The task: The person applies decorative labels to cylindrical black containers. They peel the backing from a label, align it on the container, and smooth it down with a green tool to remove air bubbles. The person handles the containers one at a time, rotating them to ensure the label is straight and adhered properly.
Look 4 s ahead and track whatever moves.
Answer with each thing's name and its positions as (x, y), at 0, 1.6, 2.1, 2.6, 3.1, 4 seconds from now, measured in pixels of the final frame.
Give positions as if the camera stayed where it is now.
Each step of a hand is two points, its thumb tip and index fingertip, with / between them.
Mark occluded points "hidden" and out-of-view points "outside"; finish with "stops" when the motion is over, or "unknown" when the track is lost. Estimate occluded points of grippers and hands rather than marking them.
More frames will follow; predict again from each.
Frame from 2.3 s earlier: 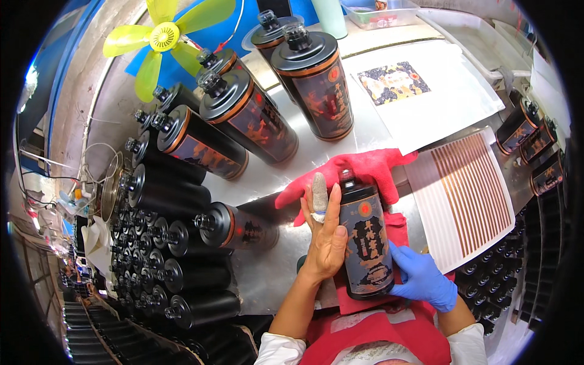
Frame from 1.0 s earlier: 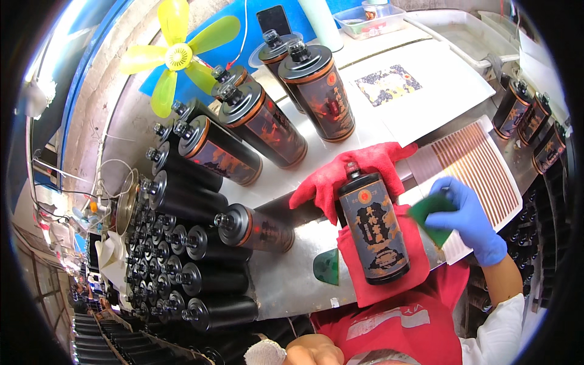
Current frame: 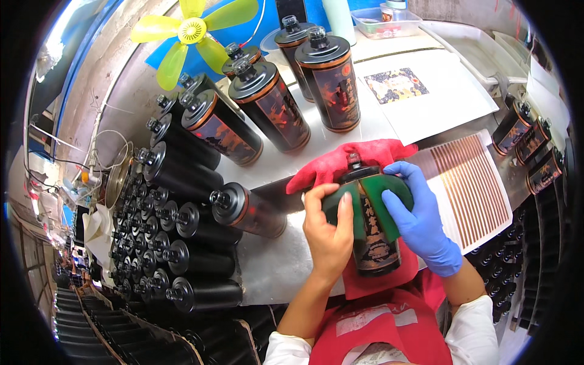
black bottle with decorative label: (370, 224) (370, 224) (370, 224) (356, 224) (356, 225) (364, 219)
green plastic squeegee: (387, 201) (401, 224) (391, 224) (390, 281) (376, 209) (411, 243)
green plastic squeegee: (343, 206) (338, 242) (308, 249) stops
left hand: (347, 198)/(335, 188) (333, 236)/(326, 229) (301, 242)/(290, 234) (356, 272)/(328, 237) (353, 271)/(327, 234) (377, 279)/(377, 246)
right hand: (389, 193)/(392, 172) (405, 213)/(405, 199) (401, 231)/(405, 223) (398, 279)/(398, 269) (390, 214)/(390, 210) (414, 247)/(416, 237)

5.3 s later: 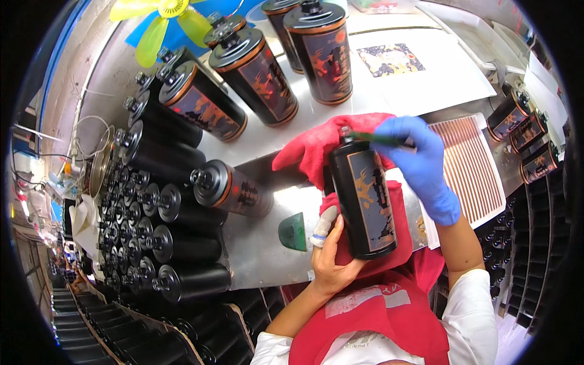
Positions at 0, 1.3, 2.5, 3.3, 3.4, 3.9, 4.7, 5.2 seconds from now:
black bottle with decorative label: (363, 199) (353, 201) (357, 197) (357, 197) (357, 197) (357, 197) (357, 197) (352, 212)
green plastic squeegee: (376, 139) (449, 269) (518, 279) (486, 161) (484, 157) (478, 155) (466, 158) (446, 168)
copper decorative strip: hidden hidden (456, 265) (388, 150) (388, 150) (387, 153) (384, 156) (370, 163)
left hand: (366, 247)/(341, 217) (354, 252)/(327, 220) (455, 250)/(460, 239) (320, 167)/(320, 167) (322, 166)/(322, 166) (323, 167)/(317, 164) (320, 172)/(309, 169) (374, 268)/(342, 220)
right hand: (379, 162)/(379, 146) (455, 241)/(450, 247) (482, 263)/(490, 246) (459, 127)/(464, 132) (458, 125)/(463, 130) (453, 126)/(458, 131) (440, 133)/(444, 139) (417, 140)/(422, 146)

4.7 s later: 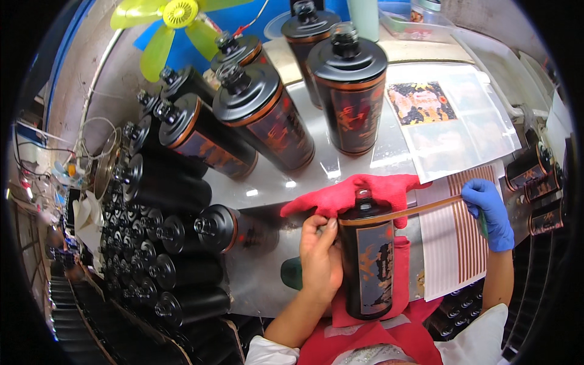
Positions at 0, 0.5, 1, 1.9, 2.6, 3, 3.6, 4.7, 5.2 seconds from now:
green plastic squeegee: (482, 222) (461, 231) (450, 237) (419, 257) (425, 259) (426, 271) (443, 236) (411, 225) (409, 227)
copper decorative strip: (401, 214) (386, 216) (379, 220) (363, 223) (365, 223) (368, 221) (368, 218) stops
left hand: (333, 225)/(322, 219) (370, 316)/(348, 274) (374, 309)/(383, 288) (380, 326)/(371, 283) (383, 328)/(378, 279) (347, 226)/(312, 189) (400, 254)/(327, 198) (373, 319)/(329, 266) (369, 321)/(335, 275)
right hand: (463, 191)/(465, 198) (438, 199)/(442, 203) (422, 205)/(426, 210) (384, 216)/(387, 222) (390, 216)/(392, 219) (400, 236)/(402, 238) (445, 225)/(441, 208) (412, 218)/(419, 197) (409, 219)/(416, 198)

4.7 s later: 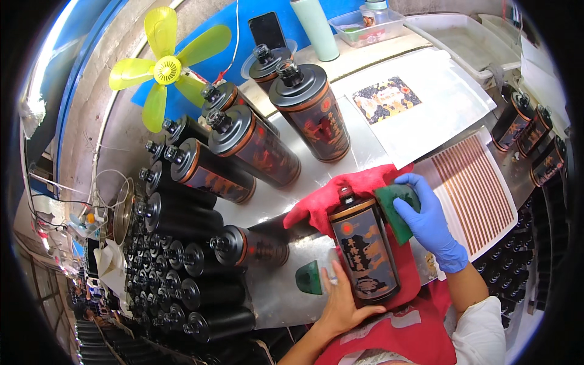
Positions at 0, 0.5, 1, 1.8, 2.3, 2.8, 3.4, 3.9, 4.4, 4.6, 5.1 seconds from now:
green plastic squeegee: (397, 208) (396, 210) (394, 208) (396, 214) (455, 247) (469, 277) (477, 297) (485, 287) (493, 275) (493, 268) (491, 264)
copper decorative strip: hidden hidden hidden hidden hidden hidden (470, 242) (434, 331) (414, 286) (417, 280) (419, 277)
left hand: (388, 306)/(334, 262) (385, 309)/(339, 268) (380, 306)/(342, 269) (382, 303)/(349, 265) (378, 314)/(341, 265) (389, 311)/(355, 266) (384, 296)/(343, 262) (422, 342)/(429, 322) (356, 308)/(354, 308) (361, 301)/(359, 303) (366, 299)/(346, 280)
right hand: (396, 201)/(398, 182) (394, 203)/(396, 183) (391, 200)/(394, 180) (394, 206)/(395, 189) (466, 225)/(462, 225) (478, 251)/(473, 259) (482, 263)/(478, 266) (439, 341)/(450, 331) (477, 249)/(479, 250) (477, 242)/(478, 245) (474, 241)/(476, 244)

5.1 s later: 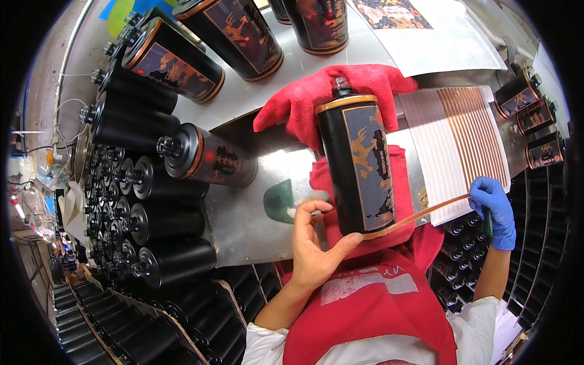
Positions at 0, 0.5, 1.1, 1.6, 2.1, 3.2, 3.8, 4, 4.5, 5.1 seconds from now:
green plastic squeegee: (487, 222) (476, 213) (450, 227) (437, 234) (425, 250) (420, 253) (416, 255) (439, 214) (431, 235) (418, 223)
copper decorative strip: (346, 101) (348, 101) (348, 103) (361, 99) (362, 98) (362, 99) (359, 100) (358, 99) (359, 102) (347, 104)
copper decorative strip: (415, 216) (410, 220) (387, 231) (381, 233) (379, 235) (367, 241) (367, 237) (375, 234) (377, 233) (359, 238)
left hand: (355, 235)/(329, 207) (352, 236)/(325, 198) (358, 242)/(314, 184) (378, 232)/(358, 181) (387, 238)/(379, 192) (370, 255)/(319, 185) (375, 238)/(326, 175) (382, 237)/(332, 171) (380, 230)/(352, 173) (349, 226)/(314, 177)
right hand: (472, 191)/(474, 195) (458, 187)/(461, 190) (427, 199)/(432, 201) (412, 207)/(415, 208) (395, 223)/(396, 222) (393, 222)/(396, 222) (390, 219)/(394, 220) (436, 187)/(430, 185) (424, 232)/(430, 211) (411, 223)/(414, 205)

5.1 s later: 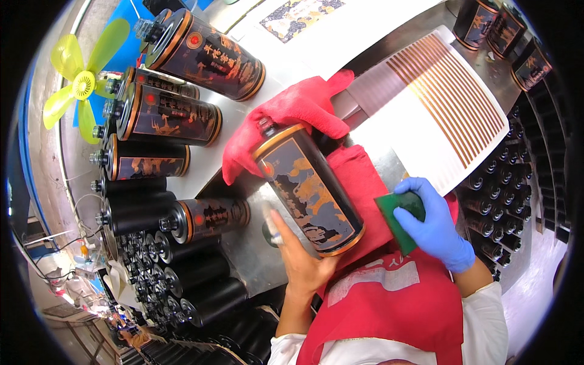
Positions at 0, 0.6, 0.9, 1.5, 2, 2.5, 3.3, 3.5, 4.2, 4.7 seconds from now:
green plastic squeegee: (400, 216) (388, 235) (385, 233) (386, 231) (390, 236) (393, 233) (392, 223) (393, 221) (380, 188) (370, 174)
copper decorative strip: (277, 139) (276, 139) (273, 138) (274, 137) (276, 135) (282, 132) (274, 139) (277, 139) (283, 141) (286, 150)
left hand: (338, 235)/(281, 209) (344, 240)/(294, 211) (345, 235)/(297, 209) (344, 240)/(286, 211) (341, 240)/(283, 209) (332, 230)/(283, 205) (302, 230)/(265, 182) (308, 212)/(283, 167) (306, 204)/(272, 163) (288, 204)/(256, 169)
right hand: (391, 219)/(390, 199) (383, 235)/(382, 214) (381, 228)/(381, 207) (385, 225)/(385, 205) (385, 231)/(386, 209) (390, 225)/(388, 207) (356, 209)/(366, 200) (356, 215)/(369, 202) (338, 175)/(349, 174) (325, 160)/(338, 158)

